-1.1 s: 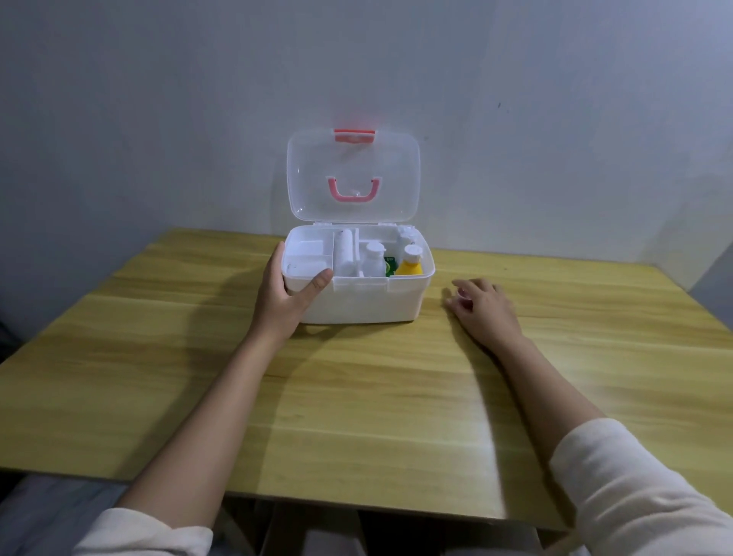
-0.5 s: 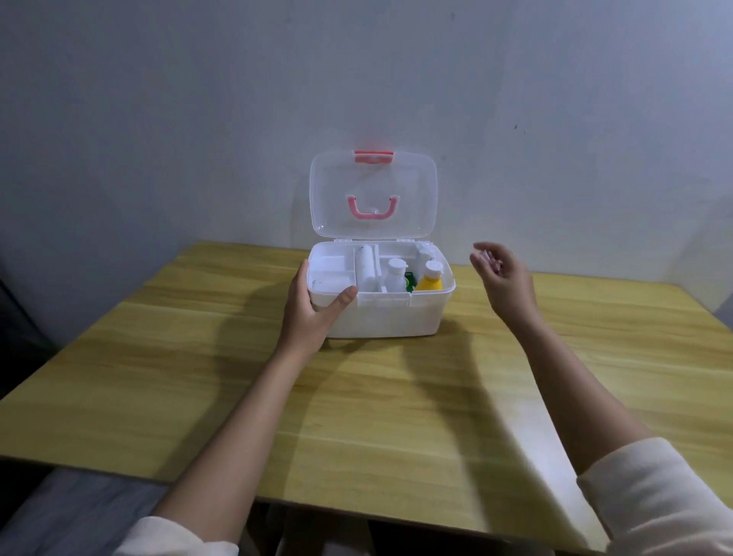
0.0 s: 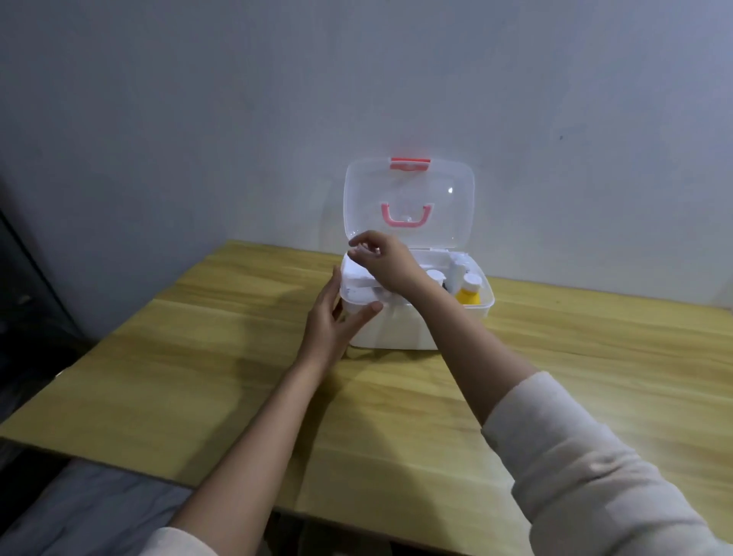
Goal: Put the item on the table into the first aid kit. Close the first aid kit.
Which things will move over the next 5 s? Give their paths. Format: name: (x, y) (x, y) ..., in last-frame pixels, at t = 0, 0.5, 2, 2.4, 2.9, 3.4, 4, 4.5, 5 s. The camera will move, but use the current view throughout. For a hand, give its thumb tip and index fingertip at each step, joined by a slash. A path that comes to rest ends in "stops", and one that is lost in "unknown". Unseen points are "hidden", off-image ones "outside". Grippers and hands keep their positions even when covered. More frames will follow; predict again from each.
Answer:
small red-and-white tape roll: (439, 272) (357, 265) stops
clear first aid kit lid with red handle and latch: (409, 204) (409, 204) (409, 204) (409, 204) (409, 204) (409, 204) (407, 205) (414, 221) (412, 261)
left hand: (379, 305)/(348, 263) (373, 305)/(341, 262) (379, 304)/(348, 267) (374, 305)/(340, 267) (378, 304)/(341, 266) (382, 301)/(352, 264) (382, 302)/(352, 261) (385, 301)/(341, 262) (375, 281)/(363, 264)
right hand: (349, 250)/(348, 243) (370, 266)/(364, 246) (379, 259)/(379, 252) (370, 270)/(373, 268) (368, 270)/(371, 272) (413, 208)/(402, 212) (471, 203)/(461, 207) (489, 230)/(467, 234) (469, 256)/(471, 244)

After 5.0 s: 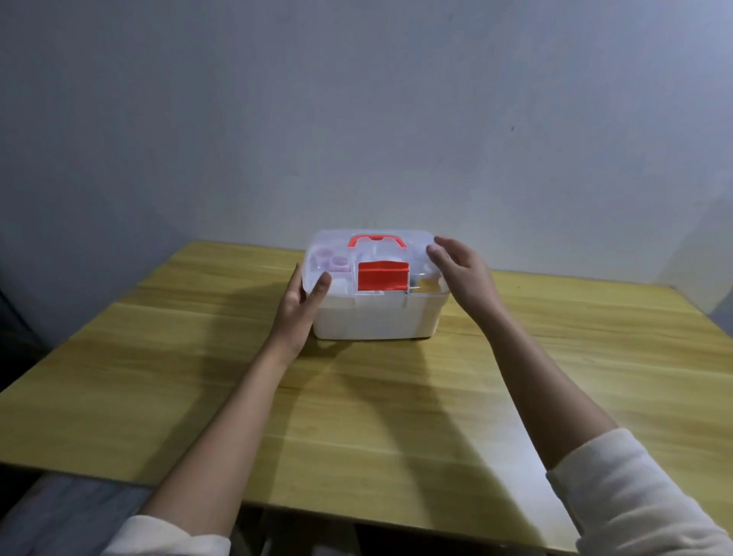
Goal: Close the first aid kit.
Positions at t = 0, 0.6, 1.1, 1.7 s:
clear first aid kit lid with red handle and latch: (377, 252) (375, 257) (379, 257) (461, 245)
left hand: (336, 273)/(327, 257) (332, 270)/(332, 257) (333, 266)/(324, 253) (413, 251)/(396, 240)
right hand: (428, 245)/(432, 234) (393, 303)/(422, 246) (399, 302)/(445, 246) (474, 286)/(520, 242)

